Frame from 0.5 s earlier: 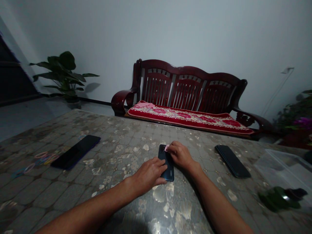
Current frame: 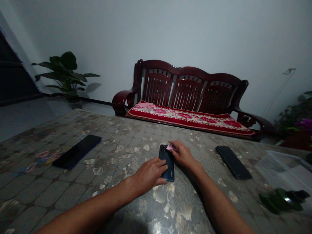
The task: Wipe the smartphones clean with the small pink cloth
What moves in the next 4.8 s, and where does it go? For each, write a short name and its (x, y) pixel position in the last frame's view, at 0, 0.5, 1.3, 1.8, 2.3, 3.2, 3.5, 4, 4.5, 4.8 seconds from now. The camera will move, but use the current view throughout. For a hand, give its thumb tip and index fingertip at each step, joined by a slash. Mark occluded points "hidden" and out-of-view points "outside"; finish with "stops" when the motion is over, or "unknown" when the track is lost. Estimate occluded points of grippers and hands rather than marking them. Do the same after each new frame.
small pink cloth: (170, 148) (168, 149) (169, 149) (168, 149) (167, 149) (162, 152) (165, 153) (169, 149) stops
right hand: (170, 149)/(167, 144) (171, 150)/(167, 151) (171, 150)/(167, 151) (173, 151)/(166, 152) (172, 151)/(165, 151) (166, 153)/(160, 153) (167, 154)/(162, 154) (173, 151)/(167, 151) (174, 150)/(168, 150) (173, 149)/(168, 149)

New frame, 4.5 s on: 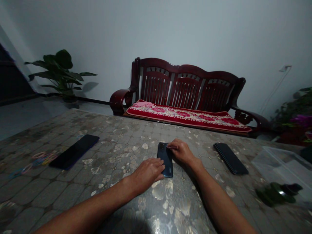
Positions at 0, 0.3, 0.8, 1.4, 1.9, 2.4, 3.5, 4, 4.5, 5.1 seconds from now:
small pink cloth: (169, 146) (168, 146) (168, 149) (168, 145) (166, 145) (166, 146) (164, 143) (162, 142) (160, 148) (164, 152)
right hand: (172, 148)/(167, 148) (171, 147)/(167, 147) (170, 149)/(165, 149) (170, 146)/(165, 146) (168, 147)/(163, 146) (166, 147)/(163, 145) (168, 144)/(163, 143) (164, 142)/(160, 142) (163, 148)/(158, 150) (168, 152)/(162, 153)

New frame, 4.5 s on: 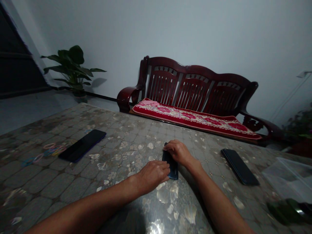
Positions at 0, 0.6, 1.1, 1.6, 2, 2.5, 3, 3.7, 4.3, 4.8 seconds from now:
small pink cloth: (165, 149) (170, 153) (171, 155) (174, 155) (175, 153) (175, 152) (179, 161) (181, 163) (179, 158) (180, 150)
left hand: (169, 178)/(166, 177) (168, 178)/(168, 176) (168, 178)/(168, 174) (167, 178)/(169, 173) (166, 170)/(172, 156) (158, 165)/(175, 150) (160, 163)/(177, 150) (163, 167)/(176, 150) (162, 165)/(162, 147) (169, 165)/(161, 152)
right hand: (169, 150)/(164, 151) (174, 154)/(167, 155) (175, 157)/(169, 157) (176, 156)/(171, 156) (175, 153)/(172, 152) (176, 154)/(173, 153) (178, 164)/(174, 164) (178, 166)/(175, 165) (178, 161)/(175, 160) (182, 151)/(178, 150)

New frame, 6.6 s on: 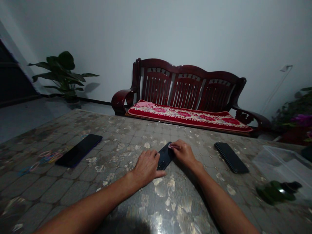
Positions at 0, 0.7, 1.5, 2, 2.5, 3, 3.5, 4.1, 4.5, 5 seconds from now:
small pink cloth: (171, 146) (171, 143) (163, 152) (172, 148) (172, 148) (171, 145) (167, 153) (167, 149) (166, 147) (168, 143)
left hand: (164, 173)/(158, 159) (163, 176)/(164, 164) (165, 176)/(165, 167) (164, 176)/(163, 166) (162, 173)/(161, 164) (161, 170)/(160, 162) (162, 172)/(160, 163) (164, 175)/(160, 167) (164, 175)/(161, 167) (164, 176)/(163, 169)
right hand: (173, 148)/(169, 147) (174, 145)/(169, 144) (167, 151)/(161, 152) (175, 150)/(170, 150) (174, 149)/(169, 148) (173, 147)/(168, 146) (170, 152)/(165, 153) (170, 149)/(165, 149) (171, 150)/(163, 149) (172, 145)/(166, 144)

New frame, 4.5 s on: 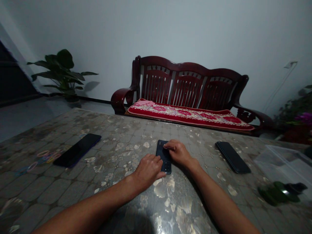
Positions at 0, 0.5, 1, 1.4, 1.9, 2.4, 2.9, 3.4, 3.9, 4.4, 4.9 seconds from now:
small pink cloth: (166, 146) (168, 143) (168, 143) (165, 147) (169, 148) (172, 147) (172, 155) (175, 162) (175, 158) (179, 157) (180, 154)
left hand: (164, 176)/(160, 167) (164, 176)/(162, 169) (159, 171)/(160, 171) (159, 175)/(163, 162) (157, 175)/(162, 160) (159, 175)/(163, 160) (161, 175)/(164, 160) (162, 173)/(165, 160) (165, 173)/(166, 161) (155, 168)/(172, 150) (162, 166)/(171, 149)
right hand: (171, 150)/(163, 149) (172, 145)/(166, 143) (171, 145)/(165, 143) (168, 147)/(163, 146) (171, 148)/(167, 146) (172, 148)/(169, 147) (173, 158)/(170, 157) (173, 165)/(172, 164) (175, 161)/(173, 160) (179, 156)/(176, 153) (180, 155)/(177, 151)

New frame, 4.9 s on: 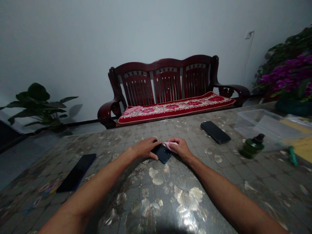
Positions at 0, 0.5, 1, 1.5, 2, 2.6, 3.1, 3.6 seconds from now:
dark blue smartphone: (161, 151) (161, 154) (160, 154) (162, 156) (164, 157) (158, 150) (152, 150) (152, 150)
small pink cloth: (170, 145) (167, 145) (164, 147) (167, 144) (171, 141) (171, 130) (154, 140) (156, 138)
left hand: (158, 161)/(162, 144) (155, 165)/(159, 147) (155, 168)/(155, 149) (159, 168)/(157, 151) (165, 171)/(163, 148) (158, 159)/(159, 142) (157, 157)/(155, 140) (158, 159)/(155, 141)
right hand: (169, 145)/(167, 143) (167, 145)/(165, 144) (165, 147)/(163, 147) (168, 144)/(164, 141) (169, 140)/(168, 137) (170, 130)/(169, 126) (161, 143)/(153, 143) (163, 141)/(154, 139)

